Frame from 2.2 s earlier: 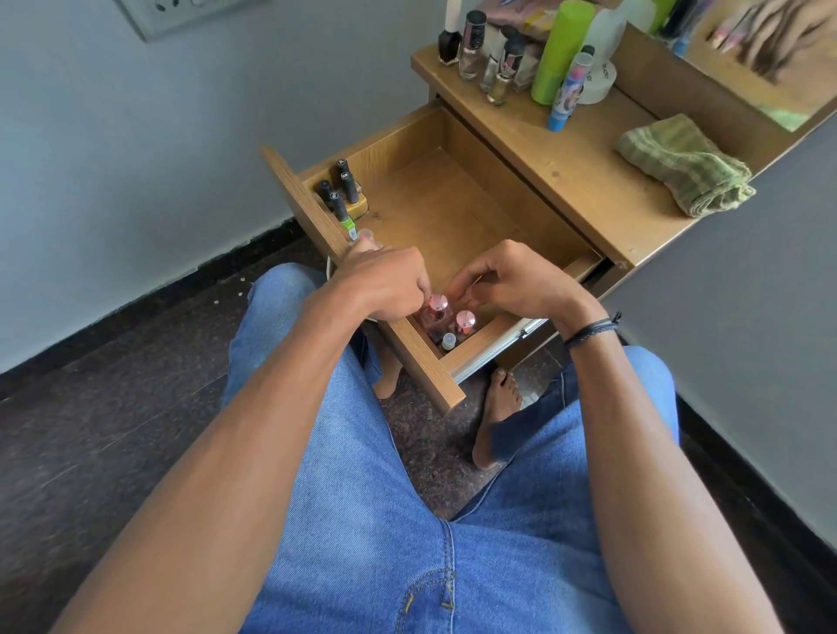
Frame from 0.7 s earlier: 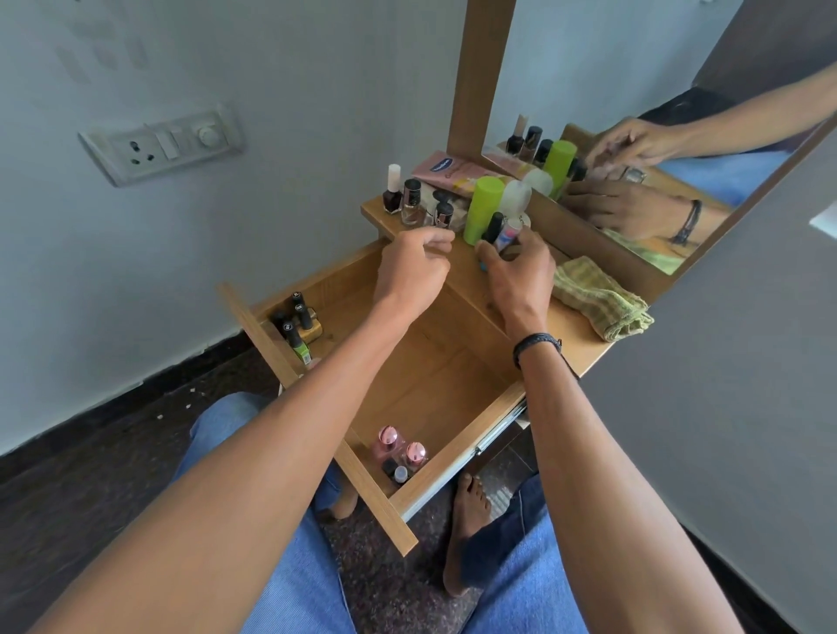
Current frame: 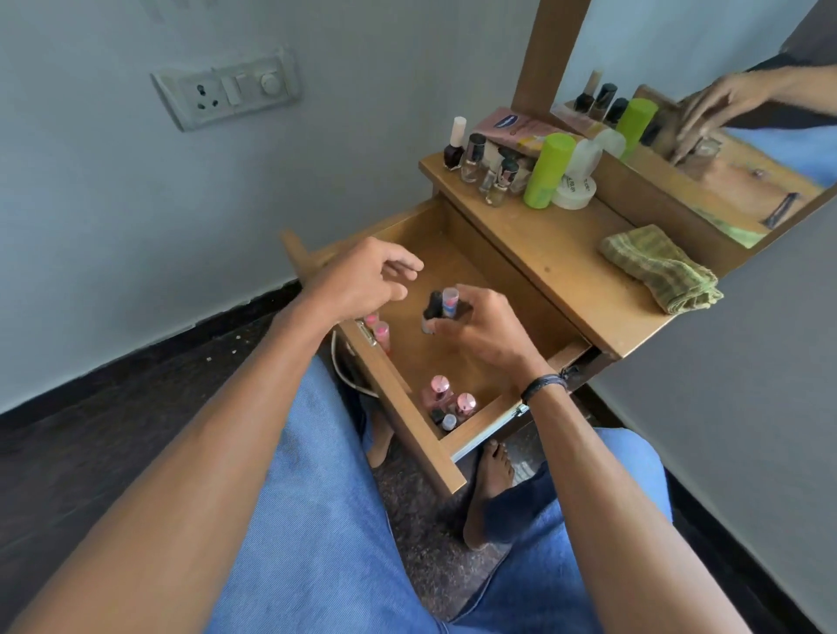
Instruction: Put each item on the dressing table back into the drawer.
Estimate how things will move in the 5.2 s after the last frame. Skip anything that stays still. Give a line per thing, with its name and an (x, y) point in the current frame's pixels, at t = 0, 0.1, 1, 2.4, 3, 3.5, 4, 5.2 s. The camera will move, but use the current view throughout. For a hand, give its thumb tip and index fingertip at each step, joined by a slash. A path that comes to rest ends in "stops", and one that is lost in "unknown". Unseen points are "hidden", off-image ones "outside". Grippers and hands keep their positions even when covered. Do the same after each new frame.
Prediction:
blue lip balm tube with pink top: (449, 305) (444, 315) (482, 271) (397, 345) stops
small black-capped bottle with white label: (432, 311) (429, 321) (472, 265) stops
left hand: (400, 293)/(421, 268) (416, 306)/(428, 281) (411, 275)/(420, 249) (390, 278)/(401, 274) (389, 278)/(401, 275) (390, 276)/(401, 271) (362, 262)/(390, 254) (460, 189)/(455, 152)
right hand: (426, 325)/(438, 316) (424, 333)/(432, 320) (472, 273)/(481, 271) (402, 362)/(400, 343) (405, 362)/(404, 347) (407, 360)/(404, 347) (425, 335)/(414, 331) (485, 183)/(514, 165)

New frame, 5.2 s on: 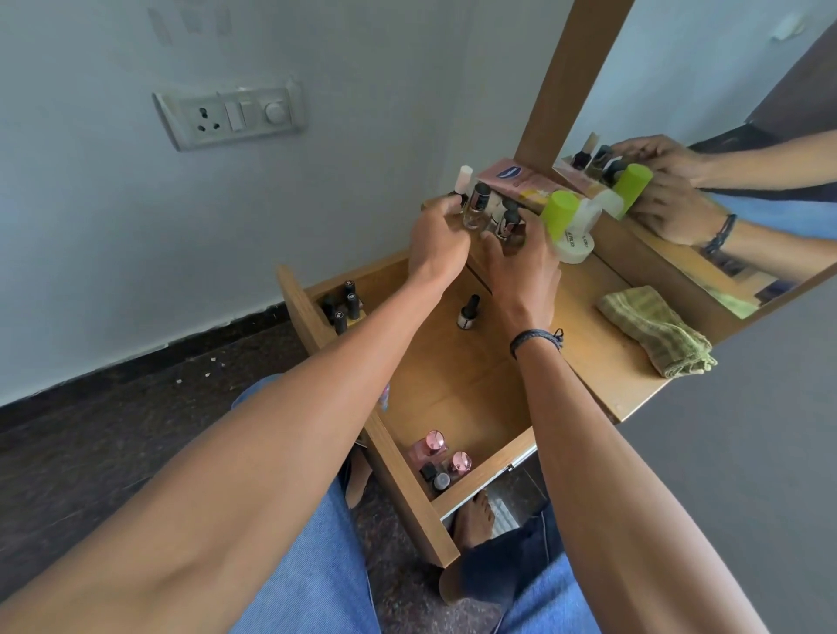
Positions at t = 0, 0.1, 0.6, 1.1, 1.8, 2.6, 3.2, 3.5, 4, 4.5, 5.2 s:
bunch of clear nail polish bottles with black caps: (493, 216) (493, 218) (497, 217) (471, 232) (427, 285) (430, 283) (430, 284) (430, 285) (430, 281) (434, 274) (440, 271)
left hand: (462, 235)/(459, 198) (466, 230)/(464, 197) (476, 226)/(478, 197) (455, 225)/(458, 211) (413, 281)/(417, 265) (422, 283)/(423, 267) (419, 287)/(416, 268) (407, 289)/(408, 272) (413, 285)/(407, 272) (427, 274)/(419, 276) (420, 277)/(414, 275)
right hand: (488, 232)/(516, 216) (490, 229)/(518, 211) (489, 224)/(510, 210) (457, 247)/(479, 224) (429, 300)/(436, 285) (439, 302)/(444, 269) (445, 305)/(454, 270) (450, 318)/(449, 309) (434, 325)/(436, 307) (431, 322)/(435, 310) (428, 326)/(440, 298)

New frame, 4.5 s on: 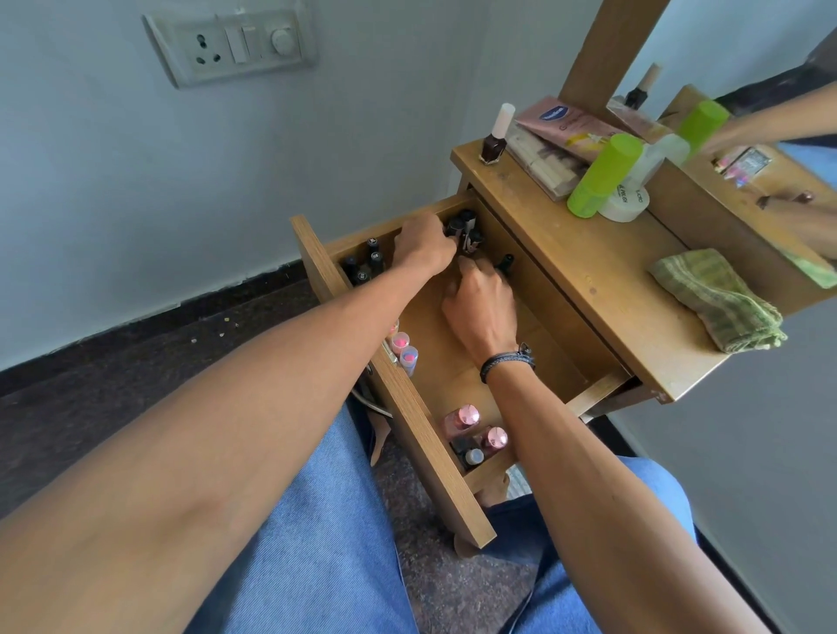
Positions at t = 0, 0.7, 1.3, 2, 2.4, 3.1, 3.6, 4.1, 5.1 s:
lime green bottle: (603, 175) (603, 175) (603, 175) (603, 175) (605, 174) (578, 198) (504, 285) (523, 287) (529, 288)
left hand: (454, 233)/(445, 235) (446, 236)/(439, 233) (445, 239)/(441, 240) (515, 218)/(518, 215) (544, 208)/(558, 178) (536, 231)/(555, 187) (471, 294)/(505, 278) (486, 314)/(515, 288) (488, 309)/(517, 285)
right hand: (459, 287)/(462, 274) (453, 291)/(467, 260) (440, 279)/(470, 256) (599, 195)/(589, 193) (586, 172)/(635, 155) (562, 200)/(587, 199) (491, 294)/(520, 271) (520, 303)/(531, 303) (523, 313)/(528, 330)

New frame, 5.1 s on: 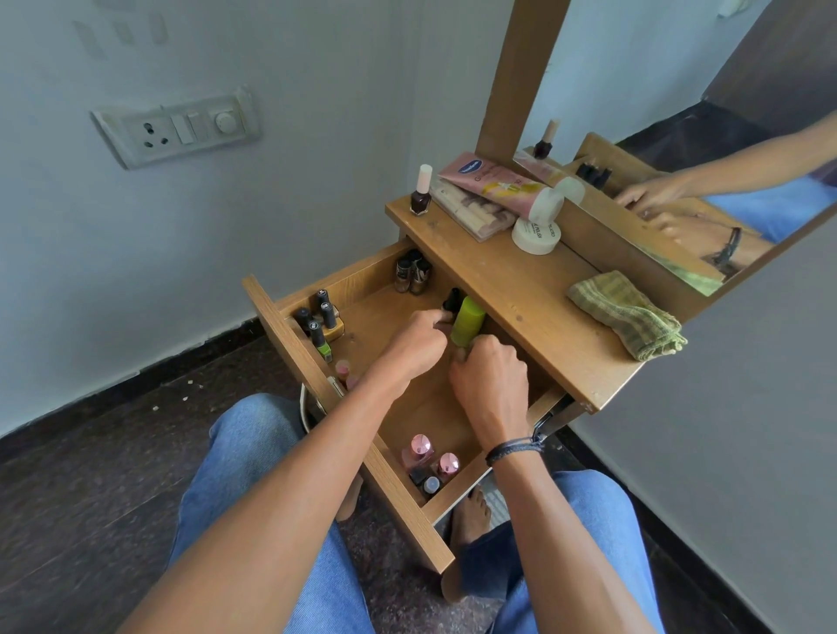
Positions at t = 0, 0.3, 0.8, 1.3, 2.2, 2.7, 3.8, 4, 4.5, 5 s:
dark nail polish with white cap: (421, 192) (421, 192) (421, 192) (421, 192) (395, 232) (368, 293) (336, 332) stops
left hand: (433, 345)/(459, 319) (429, 330)/(449, 310) (436, 315)/(445, 297) (417, 285)/(423, 262) (401, 248)/(398, 235) (356, 307)/(371, 298) (319, 292)/(346, 283) (317, 288)/(345, 282) (379, 266)/(409, 259) (489, 258)/(509, 218)
right hand: (463, 345)/(470, 360) (514, 273)/(501, 288) (520, 227)/(560, 210) (522, 234)/(562, 213) (498, 245)/(499, 228) (367, 291)/(371, 286) (349, 341)/(344, 329) (355, 333)/(352, 324) (533, 247)/(549, 231) (519, 242)/(556, 225)

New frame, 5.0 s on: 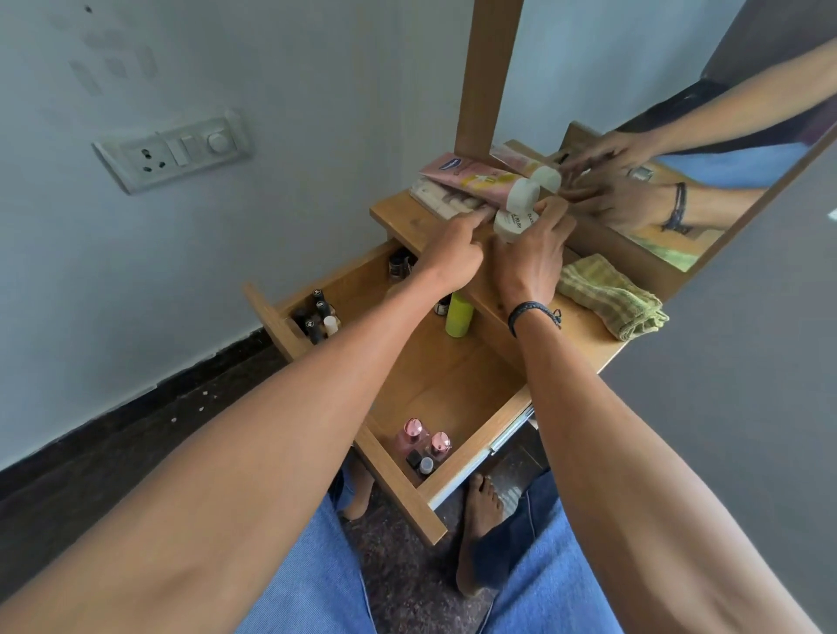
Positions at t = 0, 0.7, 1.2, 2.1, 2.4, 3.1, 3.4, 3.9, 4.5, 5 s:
round white cream jar: (514, 224) (509, 228) (499, 233) (402, 326) (406, 323) (411, 303) stops
left hand: (469, 250)/(487, 210) (462, 242)/(487, 191) (408, 261)/(441, 221) (358, 318)/(375, 283) (375, 330)/(387, 312) (375, 325)/(392, 304) (380, 323)/(399, 302) (378, 322)/(395, 305) (372, 305)/(387, 273) (335, 287)/(358, 264)
right hand: (498, 232)/(533, 213) (488, 233)/(537, 212) (473, 235)/(521, 216) (398, 342)/(414, 317) (409, 337)/(423, 326) (425, 331)/(422, 300) (425, 332)/(423, 297) (424, 336)/(419, 303) (472, 240)/(459, 239) (494, 215)/(516, 184)

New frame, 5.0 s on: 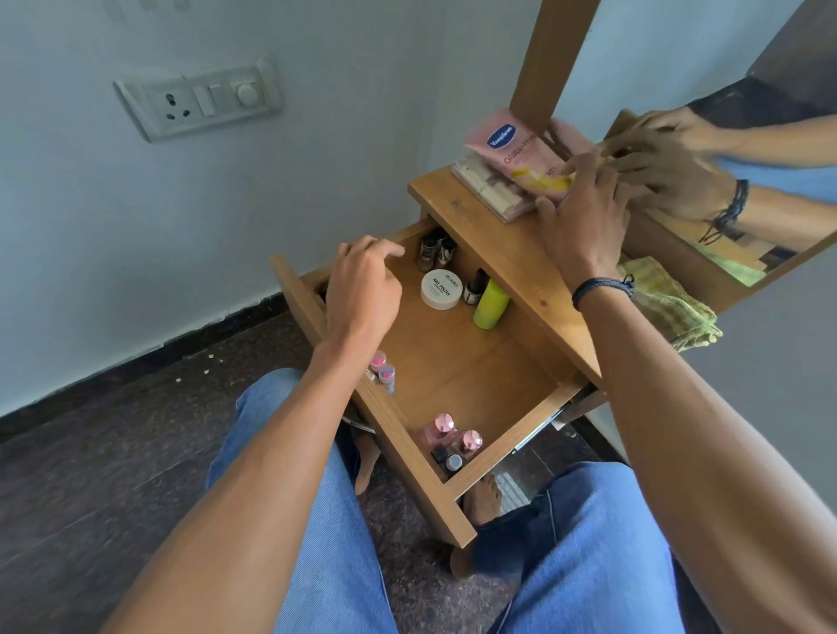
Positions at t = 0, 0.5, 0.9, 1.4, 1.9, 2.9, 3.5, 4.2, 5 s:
pink Vaseline tube: (526, 158) (456, 227) (426, 330) (418, 341) (418, 343) (427, 357) (434, 366) (427, 376) (426, 377)
clear plastic box of small items: (493, 187) (493, 187) (493, 187) (493, 187) (493, 187) (494, 176) (492, 179) (493, 291) (499, 372)
left hand: (369, 265)/(395, 243) (335, 267)/(359, 235) (354, 276)/(382, 261) (380, 291)/(394, 275) (379, 290)/(391, 275) (403, 297)/(410, 279) (415, 356)/(440, 329) (416, 352)/(435, 340) (400, 342)/(431, 340)
right hand: (544, 204)/(572, 172) (462, 280)/(504, 250) (433, 364)/(462, 334) (417, 382)/(448, 348) (418, 383)/(446, 345) (486, 197)/(533, 181) (487, 215)/(537, 171) (487, 349)/(535, 283) (487, 431)/(534, 368)

